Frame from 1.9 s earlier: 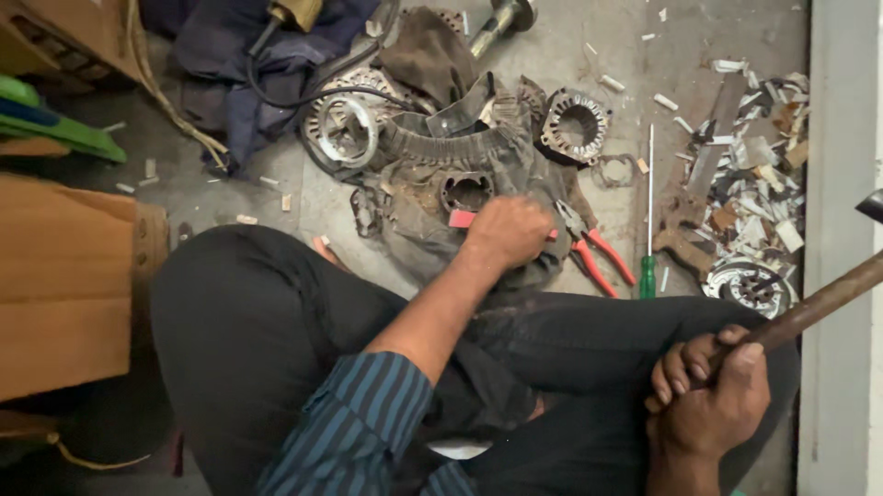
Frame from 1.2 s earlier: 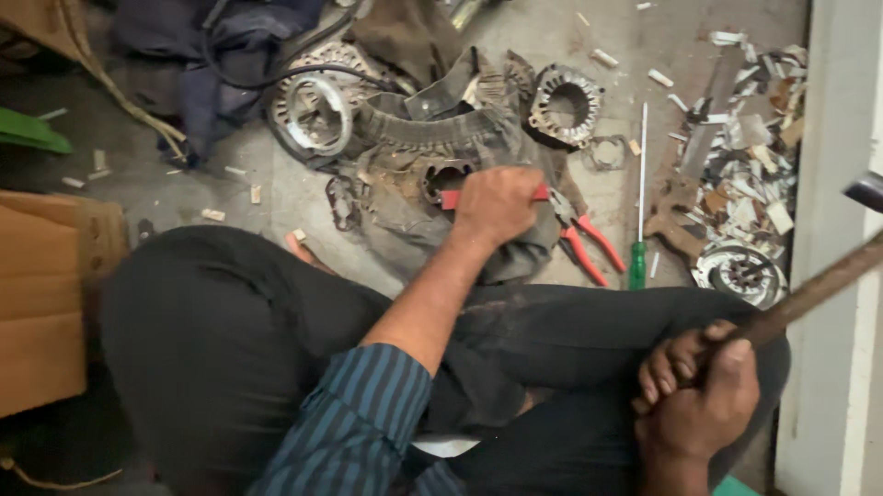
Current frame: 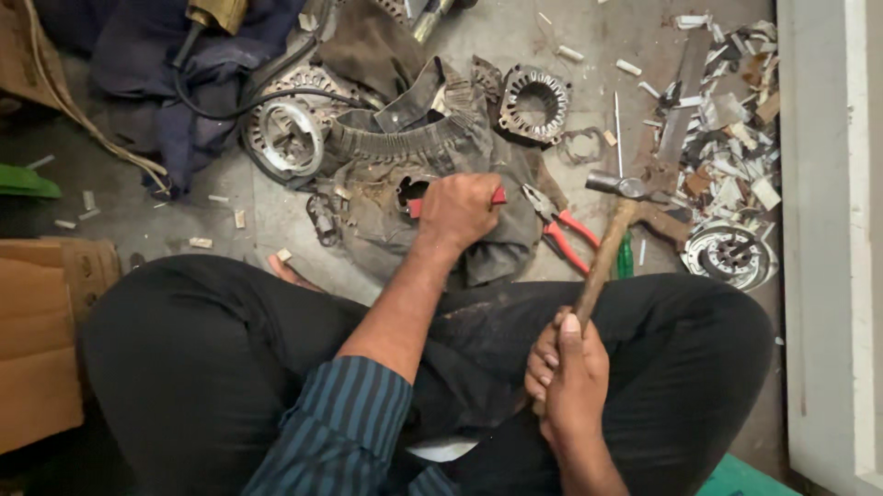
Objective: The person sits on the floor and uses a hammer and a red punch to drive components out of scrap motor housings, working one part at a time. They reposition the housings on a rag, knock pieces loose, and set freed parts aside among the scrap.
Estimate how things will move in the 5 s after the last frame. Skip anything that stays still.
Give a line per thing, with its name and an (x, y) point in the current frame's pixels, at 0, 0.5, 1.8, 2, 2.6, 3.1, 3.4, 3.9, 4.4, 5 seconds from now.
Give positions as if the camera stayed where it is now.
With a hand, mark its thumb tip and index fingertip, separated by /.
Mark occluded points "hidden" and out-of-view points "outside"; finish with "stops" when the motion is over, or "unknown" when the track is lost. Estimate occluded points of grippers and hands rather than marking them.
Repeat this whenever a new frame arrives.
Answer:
wooden-handled hammer: (600, 269) (764, 288) (567, 283) (678, 302) (620, 281) (575, 284) (573, 285) (836, 460) (629, 290) (593, 285)
red flat punch: (457, 203) (456, 203) (449, 209) (448, 209) (427, 202) (466, 216) (451, 210) (444, 208) (418, 201) (453, 212)
left hand: (492, 202)/(488, 195) (493, 205)/(489, 198) (488, 211)/(491, 191) (489, 211)/(492, 190) (471, 196)/(462, 196) (503, 221)/(499, 217) (490, 214)/(485, 205) (484, 206)/(487, 195) (459, 193)/(444, 197) (495, 215)/(492, 212)
right hand: (577, 326)/(561, 330) (695, 374)/(673, 366) (557, 330)/(540, 327) (652, 365)/(634, 353) (578, 342)/(561, 339) (566, 332)/(546, 331) (565, 330)/(545, 329) (843, 443)/(816, 438) (592, 343)/(566, 346) (583, 329)/(558, 335)

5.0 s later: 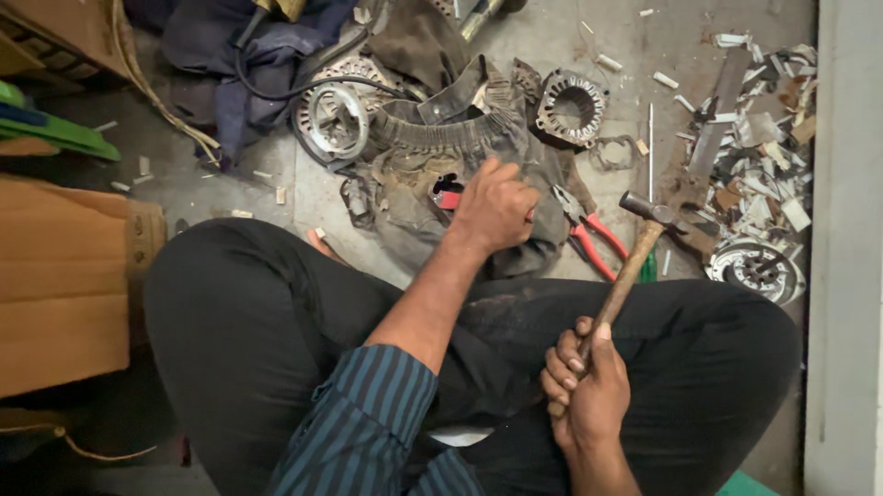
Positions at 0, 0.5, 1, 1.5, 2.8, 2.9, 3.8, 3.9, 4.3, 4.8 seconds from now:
wooden-handled hammer: (621, 285) (623, 284) (611, 286) (600, 288) (823, 452) (547, 272) (583, 286) (593, 287) (576, 283) (556, 279)
red flat punch: (486, 207) (482, 208) (480, 207) (474, 204) (471, 201) (462, 201) (468, 202) (464, 202) (464, 200) (448, 199)
left hand: (526, 213)/(524, 210) (521, 214)/(518, 213) (519, 216)/(515, 208) (513, 206)/(507, 206) (509, 208)/(504, 203) (500, 206)/(496, 202) (507, 202)/(504, 200) (505, 201)/(503, 200) (505, 202)/(500, 201) (485, 194)/(481, 196)
right hand: (608, 329)/(582, 332) (611, 325)/(581, 330) outside/(857, 440) (576, 343)/(556, 349) (742, 400)/(704, 395) (573, 339)/(553, 350) (571, 331)/(546, 337) (578, 334)/(553, 340) (868, 464)/(838, 483) (542, 339)/(526, 350)

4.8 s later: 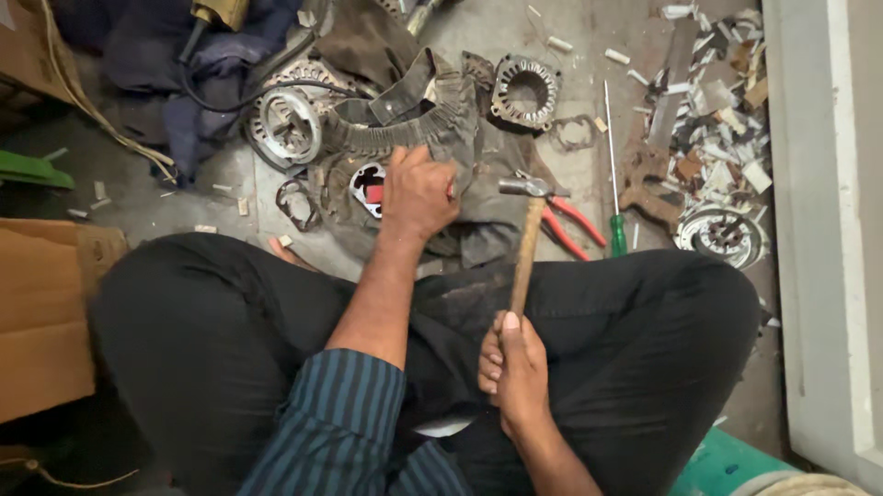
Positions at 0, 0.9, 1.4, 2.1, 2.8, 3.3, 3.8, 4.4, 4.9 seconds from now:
wooden-handled hammer: (524, 262) (513, 272) (510, 269) (509, 270) (505, 276) (531, 270) (626, 279) (596, 292) (679, 452)
red flat punch: (411, 193) (416, 190) (397, 181) (338, 214) (335, 208) (425, 197) (463, 224) (457, 213) (453, 207)
small dark motor stator housing: (373, 189) (373, 189) (373, 189) (389, 186) (398, 184) stops
left hand: (448, 184)/(443, 186) (460, 171)/(446, 180) (434, 152)/(424, 160) (411, 188)/(375, 169) (418, 186)/(373, 172) (473, 205)/(463, 207) (502, 240)/(500, 238) (491, 227)/(482, 223) (488, 205)/(475, 207)
right hand: (517, 322)/(502, 335) (511, 309)/(495, 323) (509, 306)/(493, 321) (507, 311)/(489, 326) (503, 311)/(487, 327) (531, 308)/(511, 319) (606, 326)/(571, 332) (566, 352)/(536, 356) (567, 407)/(544, 397)

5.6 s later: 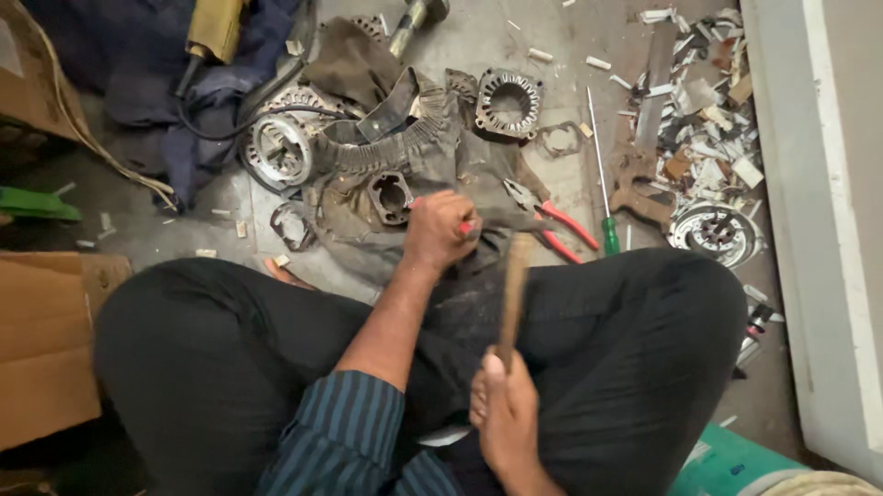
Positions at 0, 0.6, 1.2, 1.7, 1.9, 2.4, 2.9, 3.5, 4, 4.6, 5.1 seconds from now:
wooden-handled hammer: (513, 296) (640, 458) (519, 312) (496, 291) (611, 318) (626, 451) (585, 437) (515, 283) (549, 279) (545, 284) (578, 225)
red flat punch: (439, 216) (438, 210) (435, 208) (434, 207) (433, 202) (432, 202) (436, 198) (437, 194) (448, 201) (459, 184) (456, 176)
left hand: (474, 218)/(462, 219) (474, 212)/(461, 216) (476, 211)/(459, 209) (470, 209)/(457, 208) (468, 206)/(454, 208) (468, 211)/(453, 210) (469, 212)/(459, 207) (470, 201)/(465, 194) (479, 216)/(478, 205) (507, 185)/(487, 188) (481, 174)/(484, 170)
right hand: (496, 358)/(487, 361) (536, 403)/(527, 400) (495, 372)/(486, 376) (493, 360)/(490, 366) (542, 371)/(531, 375) (532, 406)/(537, 395) (526, 396)/(528, 382) (505, 340)/(504, 346) (537, 336)/(521, 340) (540, 335)/(519, 341) (564, 273)/(540, 277)

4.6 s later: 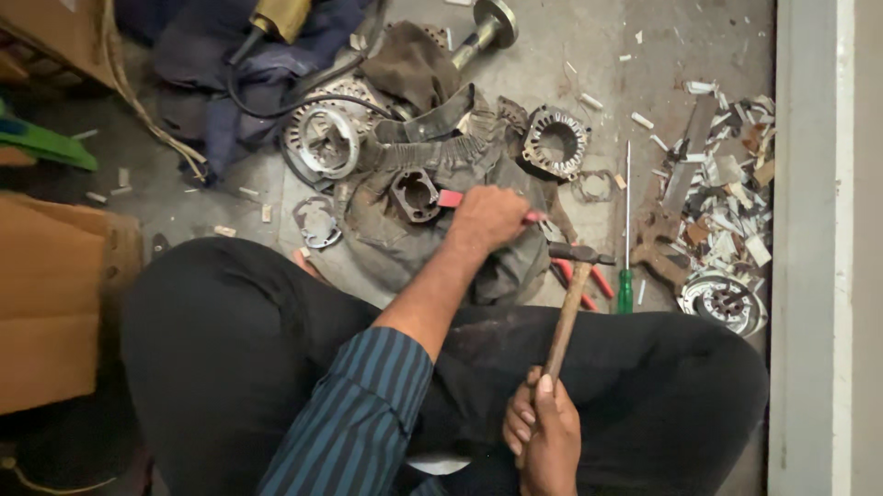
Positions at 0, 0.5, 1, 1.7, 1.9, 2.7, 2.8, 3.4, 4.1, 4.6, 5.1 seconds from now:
wooden-handled hammer: (564, 327) (611, 276) (796, 366) (564, 276) (707, 300) (684, 285) (700, 310) (615, 271) (616, 280) (668, 289) (713, 313)
red flat punch: (488, 208) (487, 200) (486, 204) (480, 205) (479, 205) (473, 208) (471, 208) (468, 209) (462, 207) (456, 209) (447, 207)
left hand: (536, 220)/(515, 217) (513, 203)/(516, 200) (509, 204)/(512, 202) (502, 203)/(505, 204) (499, 204)/(504, 204) (495, 204)/(497, 206) (494, 206)/(495, 208) (492, 207)/(494, 210) (486, 205)/(487, 207) (479, 207)/(480, 210) (474, 207)/(475, 208)
right hand: (552, 377)/(529, 378) (590, 321)/(564, 319) (722, 354)/(689, 339) (593, 321)/(580, 311) (648, 330)/(634, 313) (633, 322)/(618, 311) (608, 315)/(596, 315) (606, 302)/(589, 304) (605, 316)/(590, 314) (616, 322)/(603, 323) (654, 332)/(636, 320)

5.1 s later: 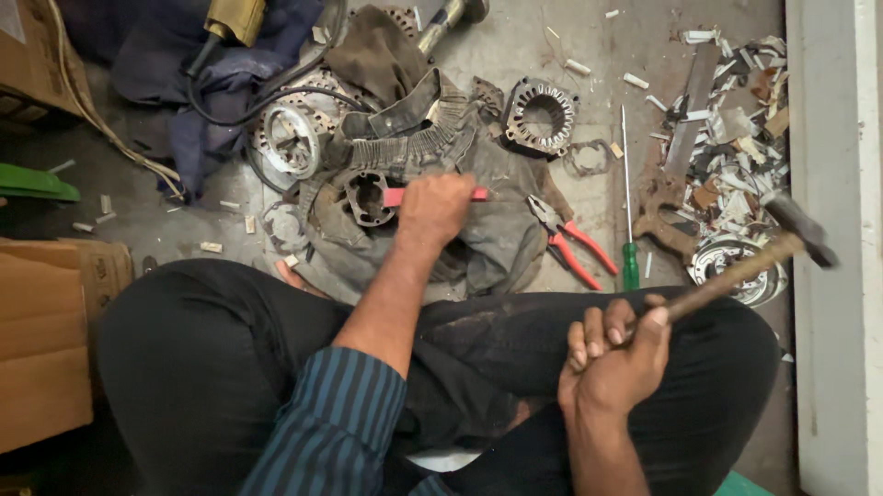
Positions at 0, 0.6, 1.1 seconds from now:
wooden-handled hammer: (717, 287) (596, 243) (490, 241)
red flat punch: (435, 196) (406, 109) (309, 130)
left hand: (463, 192)/(464, 194) (433, 119)/(424, 116) (327, 151)/(333, 134)
right hand: (656, 312)/(636, 300) (579, 286)/(560, 290) (476, 330)/(484, 286)

